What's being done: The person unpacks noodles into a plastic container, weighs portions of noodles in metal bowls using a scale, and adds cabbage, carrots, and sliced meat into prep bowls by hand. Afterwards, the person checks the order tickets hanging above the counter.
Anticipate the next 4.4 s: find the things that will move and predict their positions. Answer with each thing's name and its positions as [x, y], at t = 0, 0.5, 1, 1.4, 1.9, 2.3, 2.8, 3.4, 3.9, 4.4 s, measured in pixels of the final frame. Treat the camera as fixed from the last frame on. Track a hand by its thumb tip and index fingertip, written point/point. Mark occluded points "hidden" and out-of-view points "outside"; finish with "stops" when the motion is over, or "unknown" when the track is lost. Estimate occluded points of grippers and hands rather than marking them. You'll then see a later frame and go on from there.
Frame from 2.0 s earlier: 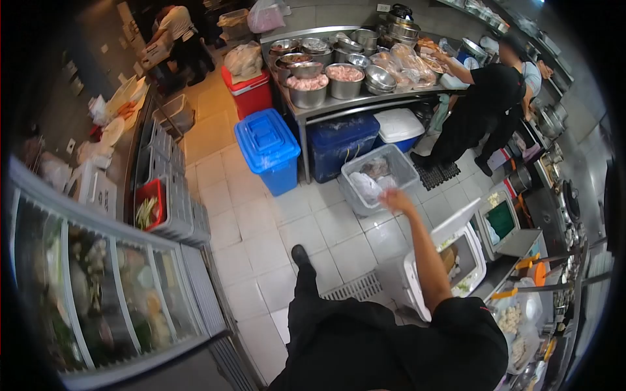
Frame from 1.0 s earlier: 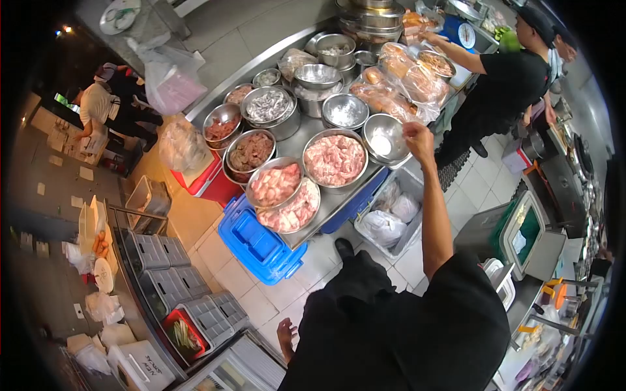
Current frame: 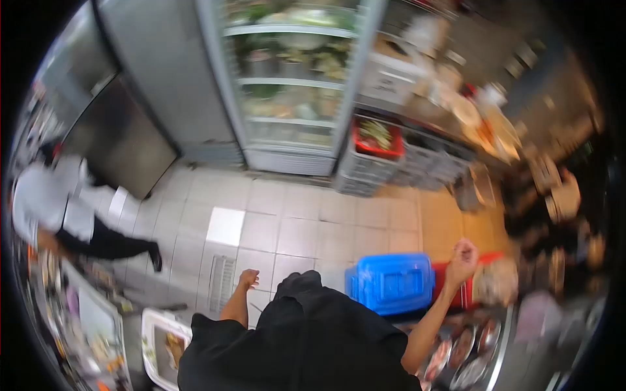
translucent plastic container: hidden hidden hidden hidden [139, 299] [139, 299] [140, 282] [140, 282] [143, 273] [115, 239]
loose noodle scraps: hidden hidden hidden hidden hidden hidden [149, 287] [149, 287] [152, 277] [123, 236]
left hand: [259, 269]/[259, 272] [201, 292]/[204, 292] [181, 296]/[184, 296] [155, 294]/[158, 297] [140, 293]/[142, 300] [141, 294]/[146, 302] [145, 293]/[146, 302] [148, 294]/[147, 303] [149, 293]/[148, 302] [140, 280]/[146, 292]
right hand: [459, 241]/[462, 240] [297, 201]/[296, 191] [208, 193]/[206, 189] [150, 248]/[152, 248] [131, 291]/[140, 295] [131, 291]/[143, 296] [137, 261]/[144, 266] [140, 269]/[144, 265] [150, 244]/[149, 243] [106, 215]/[104, 217]

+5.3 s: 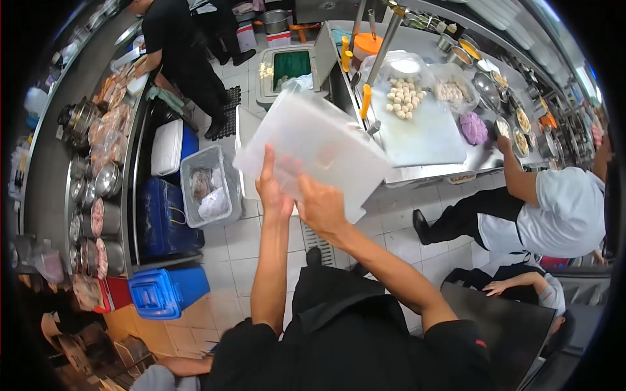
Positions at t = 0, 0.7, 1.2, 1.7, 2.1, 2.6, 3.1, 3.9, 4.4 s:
translucent plastic container: [313, 152] [294, 150] [282, 174] [417, 231] [447, 261] [450, 278] [411, 233] [412, 221] [404, 222]
left hand: [265, 146]/[281, 142] [238, 183]/[249, 187] [197, 207]/[195, 184] [448, 170]/[436, 162] [492, 238]/[488, 227] [435, 196]/[427, 198] [396, 204]/[393, 194] [393, 200]/[388, 187] [392, 200]/[387, 187]
right hand: [299, 198]/[304, 183] [307, 25]/[325, 33] [490, 146]/[495, 175] [526, 260]/[510, 276] [459, 286]/[462, 269] [459, 287]/[471, 289] [414, 248]/[416, 254] [415, 259]/[417, 256] [414, 255]/[414, 254]

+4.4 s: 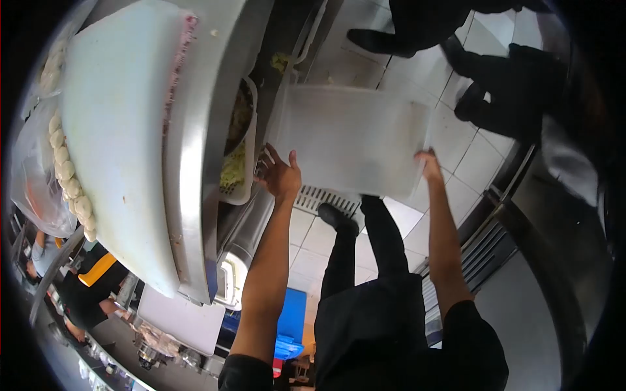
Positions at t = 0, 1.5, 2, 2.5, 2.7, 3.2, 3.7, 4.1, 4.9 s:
translucent plastic container: [350, 140] [295, 113] [297, 121] stops
left hand: [292, 150]/[265, 142] [309, 132]/[269, 131] [297, 147]/[269, 129] [418, 137]/[411, 129] [472, 93]/[459, 89] [552, 45]/[546, 48] unknown
right hand: [417, 153]/[418, 144] [438, 239]/[439, 236] [404, 226]/[405, 223] [507, 214]/[509, 210] [535, 196]/[537, 192] [596, 122]/[595, 120] unknown

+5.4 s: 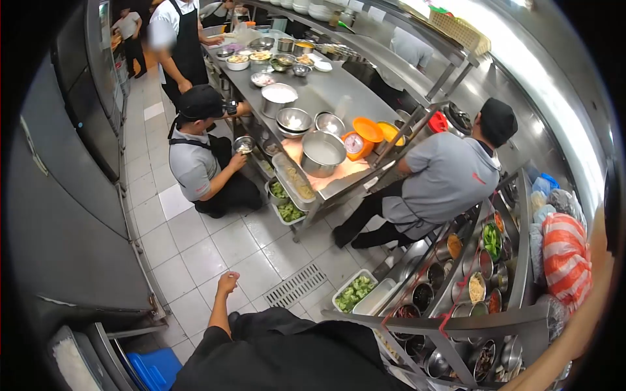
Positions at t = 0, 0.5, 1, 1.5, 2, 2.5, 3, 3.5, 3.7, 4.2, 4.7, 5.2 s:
clear plastic noodle bag: hidden [607, 194] [91, 217] [66, 170] [78, 103] [110, 63] [132, 41] [150, 30] [157, 23] [162, 21] [163, 23] [157, 17]
stack of dried noodles: hidden hidden [90, 229] [70, 172] [78, 108] [108, 68] [130, 42] [152, 28] [158, 22] [163, 20] [163, 23] [157, 17]
left hand: [238, 273]/[237, 274] [196, 197]/[211, 188] [55, 245]/[74, 225] [62, 183]/[64, 181] [75, 106]/[76, 106] [109, 60]/[109, 62] [132, 41]/[132, 41] [148, 28]/[147, 30] [154, 21]/[153, 23] [159, 19]/[159, 21] [162, 21]/[163, 21] [155, 16]/[158, 16]
right hand: [574, 249]/[582, 247] [560, 194]/[573, 189] [92, 166]/[89, 163] [54, 140]/[54, 142] [77, 88]/[79, 88] [114, 57]/[114, 58] [134, 34]/[131, 40] [150, 29]/[151, 30] [156, 23]/[158, 23] [162, 21]/[164, 21] [164, 25]/[164, 26] [155, 16]/[155, 18]

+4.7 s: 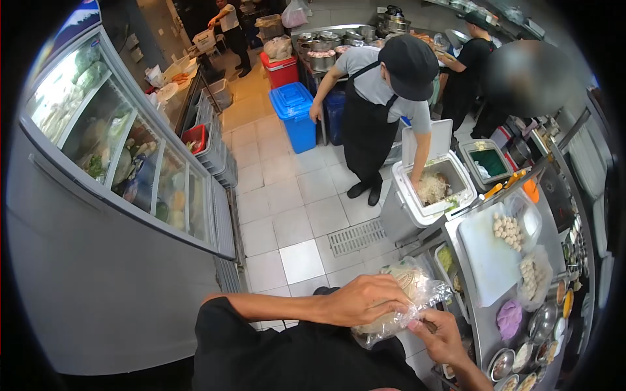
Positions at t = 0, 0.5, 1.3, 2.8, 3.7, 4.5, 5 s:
clear plastic noodle bag: [401, 298] [367, 281] [210, 147] [356, 339] [367, 332] [403, 292] [409, 290]
stack of dried noodles: [401, 293] [387, 275] [234, 171] [334, 340] [351, 336] [400, 291] [403, 290]
left hand: [402, 308]/[407, 303] [370, 328]/[385, 318] [181, 132]/[185, 135] [427, 285]/[421, 290] [384, 298]/[380, 310] [395, 296]/[392, 284] [402, 296]/[400, 299]
right hand: [410, 326]/[411, 324] [364, 325]/[365, 321] [230, 123]/[240, 122] [371, 349]/[369, 342] [387, 339]/[382, 335] [394, 302]/[398, 308] [402, 301]/[402, 298]

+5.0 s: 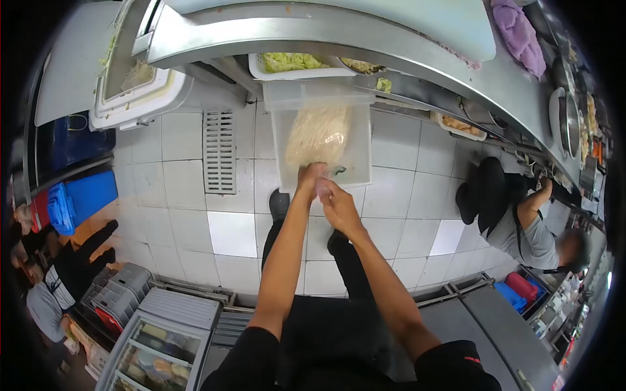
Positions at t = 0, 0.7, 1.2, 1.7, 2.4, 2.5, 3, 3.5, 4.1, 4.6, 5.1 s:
clear plastic noodle bag: [319, 142] [60, 136] [73, 39] hidden outside hidden hidden hidden hidden hidden hidden
dried noodle block: hidden [327, 131] [324, 135] [333, 143] [313, 185] [310, 191] [346, 245] [581, 268] [585, 207] [571, 163] hidden
left hand: [322, 159]/[327, 160] [48, 169]/[51, 155] [177, 79]/[176, 79] unknown
right hand: [328, 186]/[323, 179] [326, 139]/[348, 129] [326, 133]/[350, 126] [347, 150]/[345, 152] [329, 155]/[347, 154] [321, 172]/[341, 169] [340, 274]/[357, 259] [574, 292]/[571, 277] [587, 217]/[583, 210] [555, 169]/[564, 161] [458, 191]/[454, 174]

